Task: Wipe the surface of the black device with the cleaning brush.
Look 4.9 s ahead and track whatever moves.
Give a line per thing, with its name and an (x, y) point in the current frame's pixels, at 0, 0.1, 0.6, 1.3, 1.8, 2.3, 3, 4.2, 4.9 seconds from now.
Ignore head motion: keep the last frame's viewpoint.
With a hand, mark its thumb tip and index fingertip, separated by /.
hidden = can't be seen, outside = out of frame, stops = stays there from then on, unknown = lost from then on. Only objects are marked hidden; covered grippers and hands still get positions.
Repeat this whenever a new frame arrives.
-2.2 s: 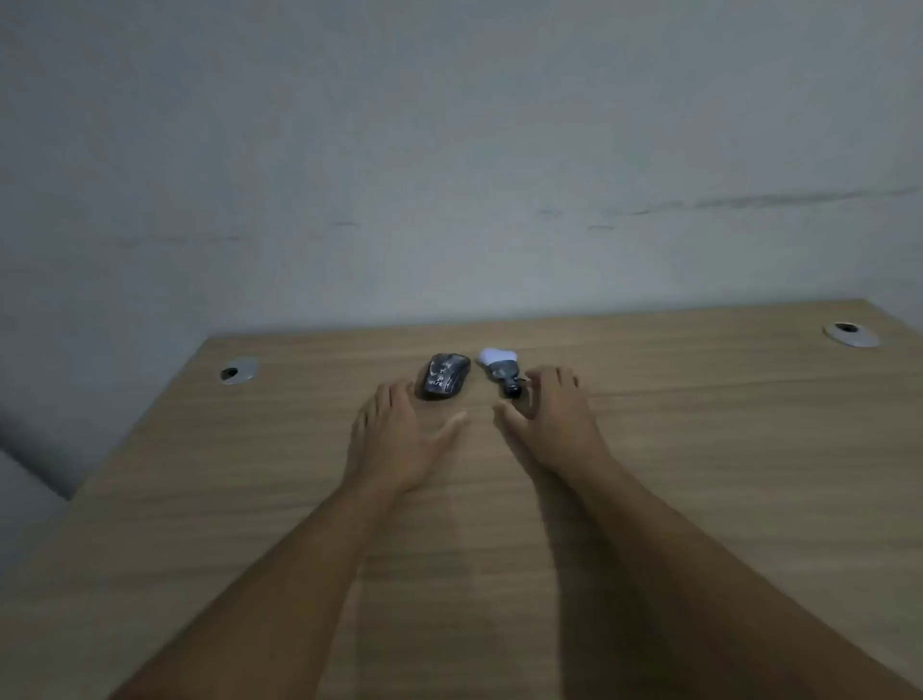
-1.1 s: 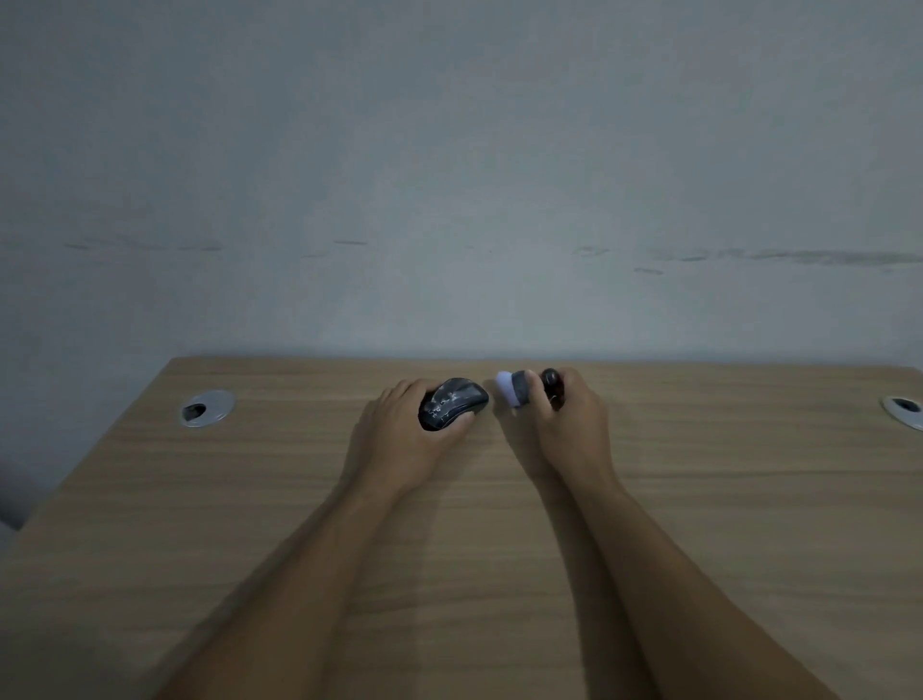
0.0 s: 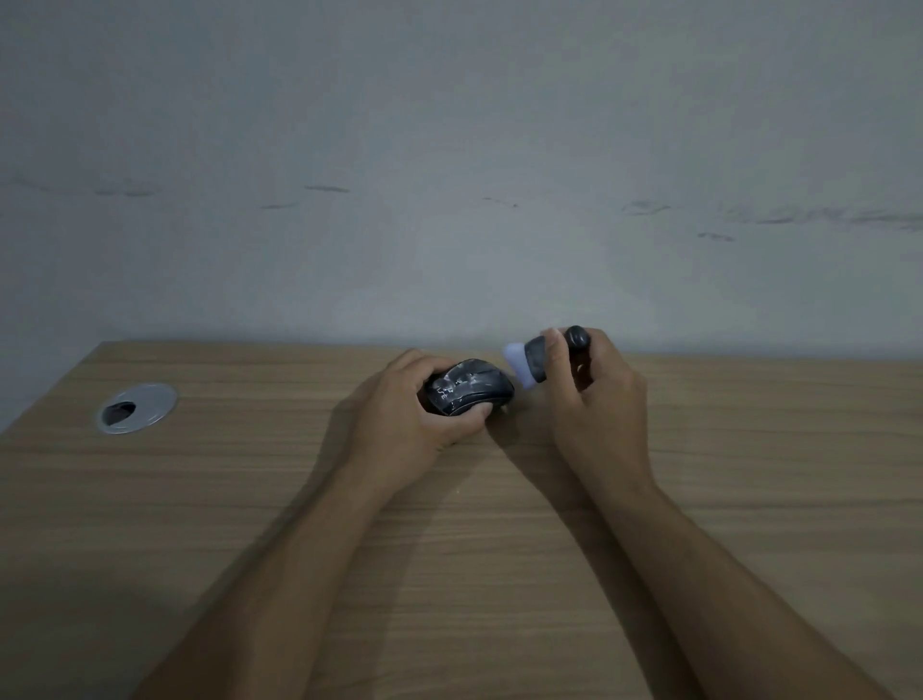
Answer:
black cleaning brush with pale lavender bristles: (545, 355) (530, 356) (528, 366) (530, 348) (519, 350) (525, 346) (517, 369) (510, 368) (540, 366)
left hand: (484, 407)/(470, 371) (482, 408)/(471, 371) (484, 412)/(473, 374) (483, 411)/(468, 377) (483, 410)/(455, 380) (486, 409)/(454, 382) (488, 418)/(456, 388) (487, 428)/(455, 390) (491, 419)/(482, 361)
right hand: (559, 336)/(553, 358) (546, 338)/(540, 355) (538, 344)/(536, 367) (549, 330)/(539, 350) (538, 329)/(527, 343) (543, 328)/(532, 346) (526, 352)/(523, 367) (520, 352)/(525, 367) (543, 350)/(542, 363)

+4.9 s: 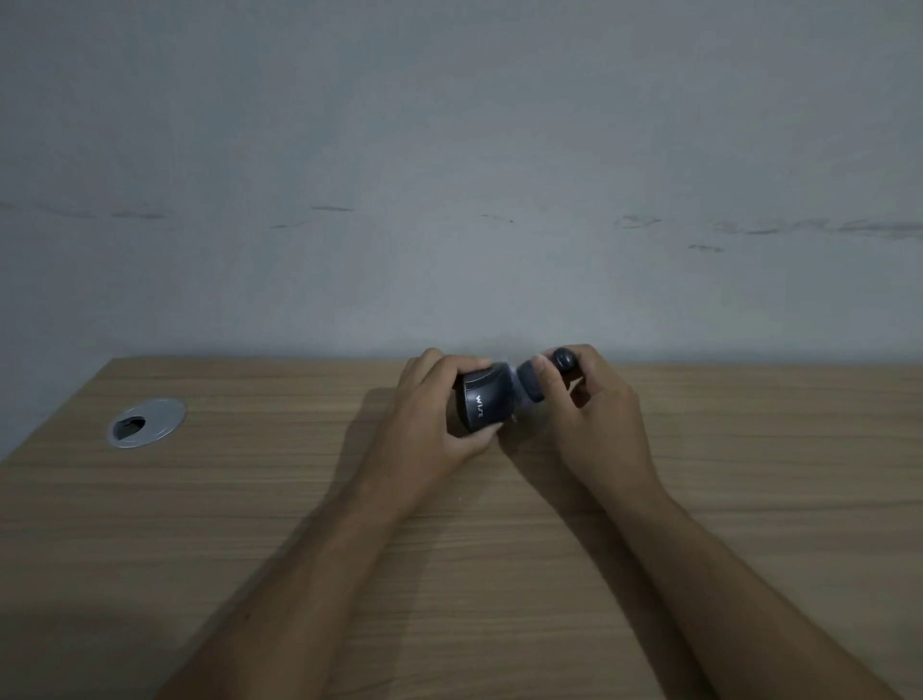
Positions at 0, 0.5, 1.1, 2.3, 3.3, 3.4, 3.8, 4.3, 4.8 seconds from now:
black computer mouse: (485, 395) (456, 379) (461, 377) (471, 380) (471, 376) (477, 378) (459, 372) (462, 371) (481, 381)
black cleaning brush with pale lavender bristles: (541, 375) (506, 371) (519, 372) (536, 372) (537, 364) (549, 368) (521, 367) stops
left hand: (494, 427)/(485, 371) (475, 407)/(458, 363) (480, 407)/(464, 357) (481, 417)/(481, 348) (489, 401)/(471, 360) (494, 397)/(473, 366) (479, 392)/(462, 365) (486, 392)/(468, 366) (492, 409)/(475, 363)
right hand: (544, 360)/(543, 372) (526, 360)/(525, 373) (535, 362)/(535, 376) (543, 355)/(538, 372) (548, 351)/(542, 366) (559, 349)/(554, 368) (537, 355)/(530, 366) stops

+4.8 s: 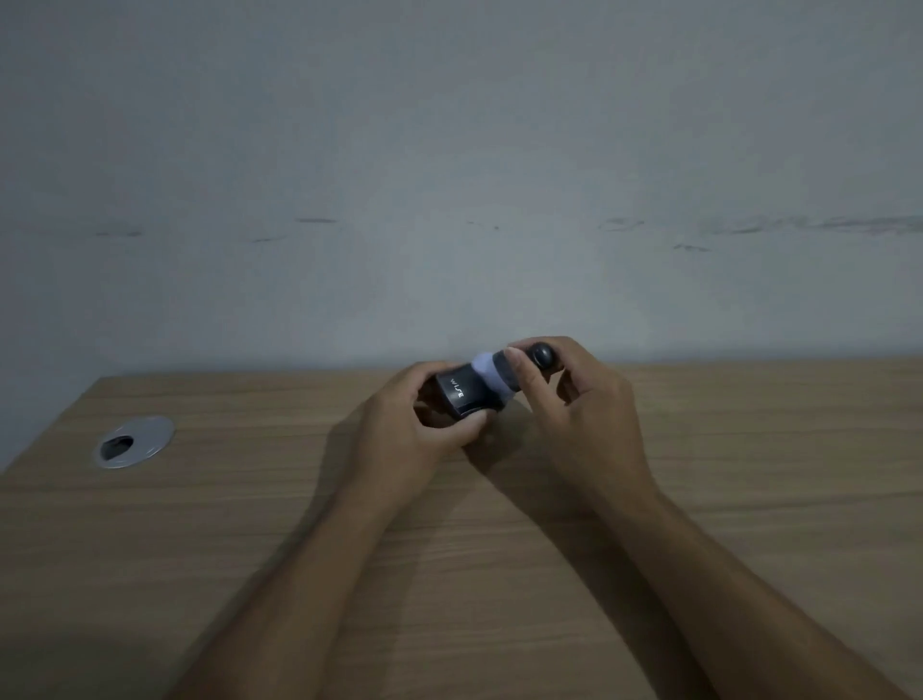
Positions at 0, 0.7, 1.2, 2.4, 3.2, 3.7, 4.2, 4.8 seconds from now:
black computer mouse: (469, 388) (462, 392) (461, 381) (441, 358) (457, 359) (450, 350) (466, 366) (462, 391)
black cleaning brush with pale lavender bristles: (512, 367) (484, 359) (487, 391) (515, 339) (509, 348) (497, 366) (518, 365) (504, 367)
left hand: (481, 416)/(462, 370) (478, 413)/(460, 367) (475, 423)/(466, 360) (449, 371)/(449, 363) (457, 367)/(471, 372) (447, 359)/(460, 376) (479, 389)/(458, 373) (472, 426)/(456, 382)
right hand: (522, 356)/(519, 362) (501, 361)/(493, 360) (491, 371)/(492, 384) (534, 336)/(522, 333) (528, 342)/(514, 354) (516, 352)/(509, 371) (529, 346)/(523, 358) (509, 350)/(516, 360)

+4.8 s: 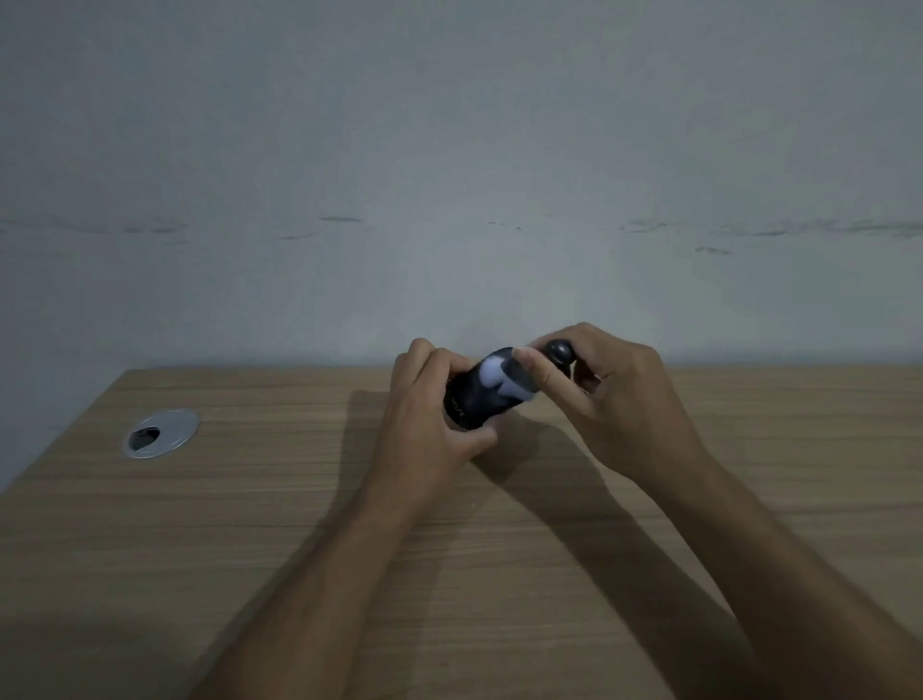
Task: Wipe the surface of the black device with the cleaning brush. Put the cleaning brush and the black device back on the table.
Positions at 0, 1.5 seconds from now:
black computer mouse: (483, 391) (502, 414)
black cleaning brush with pale lavender bristles: (526, 368) (559, 382)
left hand: (492, 426)/(477, 382) (520, 442)/(495, 400)
right hand: (532, 352)/(537, 361) (552, 358)/(578, 388)

